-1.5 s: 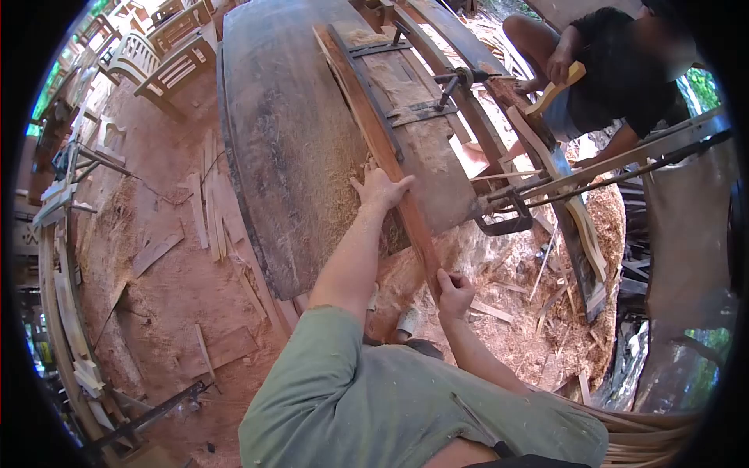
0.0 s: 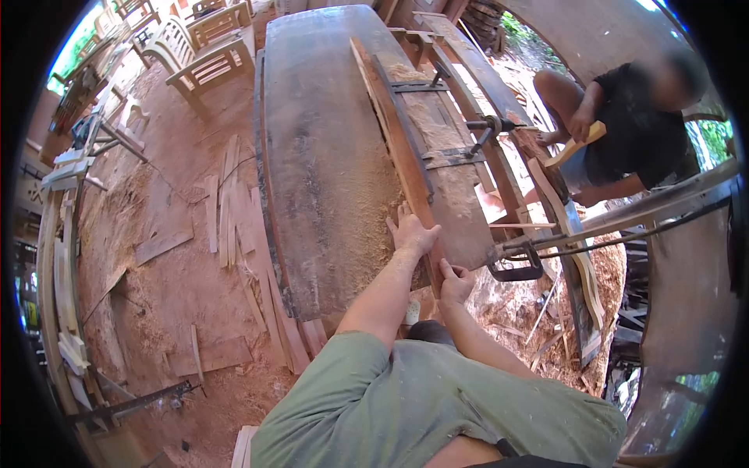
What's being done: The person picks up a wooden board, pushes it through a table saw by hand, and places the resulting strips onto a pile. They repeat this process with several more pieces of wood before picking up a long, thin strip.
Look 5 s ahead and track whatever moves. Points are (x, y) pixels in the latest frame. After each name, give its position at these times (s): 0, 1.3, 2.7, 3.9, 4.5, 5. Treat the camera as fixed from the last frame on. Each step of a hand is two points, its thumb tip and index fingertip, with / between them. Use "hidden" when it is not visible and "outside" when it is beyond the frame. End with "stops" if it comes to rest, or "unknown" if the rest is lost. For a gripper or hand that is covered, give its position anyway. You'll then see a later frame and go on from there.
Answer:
long reddish wooden board: (403, 150) (385, 139) (389, 123) (383, 109) (376, 102) (378, 93)
left hand: (436, 228)/(406, 205) (427, 256)/(425, 240) (416, 225)/(412, 215) (403, 194)/(392, 197) (272, 194)/(272, 209) (276, 189)/(277, 208)
right hand: (443, 261)/(448, 268) (428, 215)/(432, 218) (433, 211)/(421, 193) (421, 178)/(413, 167) (412, 159)/(406, 151) (408, 146)/(402, 137)

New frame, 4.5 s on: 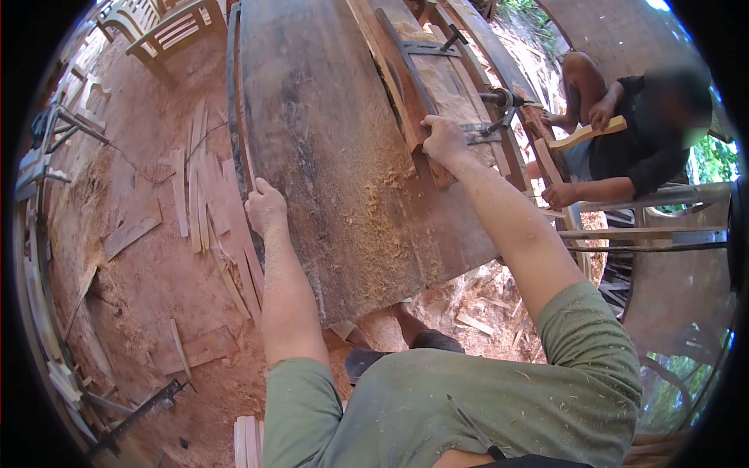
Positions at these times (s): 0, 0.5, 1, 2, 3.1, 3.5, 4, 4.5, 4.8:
long reddish wooden board: (391, 64) (392, 58) (383, 49) (376, 37) outside (299, 53) (280, 87) (273, 103) (258, 151)
thin wooden offcut strip: (379, 64) (379, 64) (379, 64) (379, 64) (318, 54) (209, 99) (387, 270) (435, 358) (564, 383)
left hand: (255, 179)/(255, 196) (261, 173)/(261, 194) (260, 172)/(260, 195) (261, 172)/(261, 201) (262, 174)/(265, 201) (251, 175)/(259, 193) (253, 183)/(235, 181) (280, 255)/(271, 240) (296, 331)/(293, 321)
right hand: (431, 136)/(423, 125) (426, 120)/(418, 109) (419, 112)/(413, 96) (400, 59)/(392, 54) (288, 18)/(305, 16) (245, 109)/(212, 105) (325, 259)/(332, 230) (402, 335)/(398, 326) (540, 381)/(543, 374)

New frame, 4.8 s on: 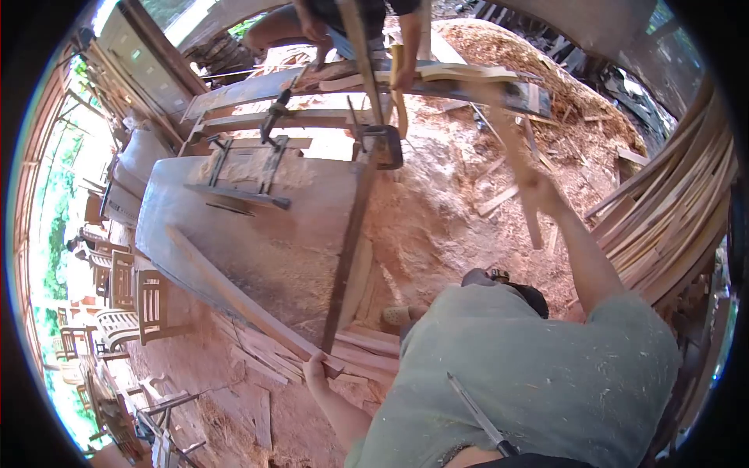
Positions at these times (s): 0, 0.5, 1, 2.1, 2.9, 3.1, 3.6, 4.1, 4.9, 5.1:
long reddish wooden board: (238, 301) (268, 325) (292, 340) (418, 369) (318, 356) (318, 356) (318, 356) hidden hidden hidden
thin wooden offcut strip: (521, 164) (675, 101) hidden hidden hidden hidden hidden hidden hidden hidden
left hand: (324, 357)/(322, 353) (378, 352)/(380, 349) (419, 368)/(414, 362) (558, 396)/(552, 399) (415, 408)/(415, 409) (436, 433)/(442, 431) outside (485, 465)/(487, 459) unknown
right hand: (521, 186)/(516, 178) (710, 127)/(712, 116) (499, 244)/(502, 240) (436, 414)/(438, 408) (381, 364)/(387, 360) (430, 316)/(439, 313) (384, 425)/(386, 421) outside outside outside

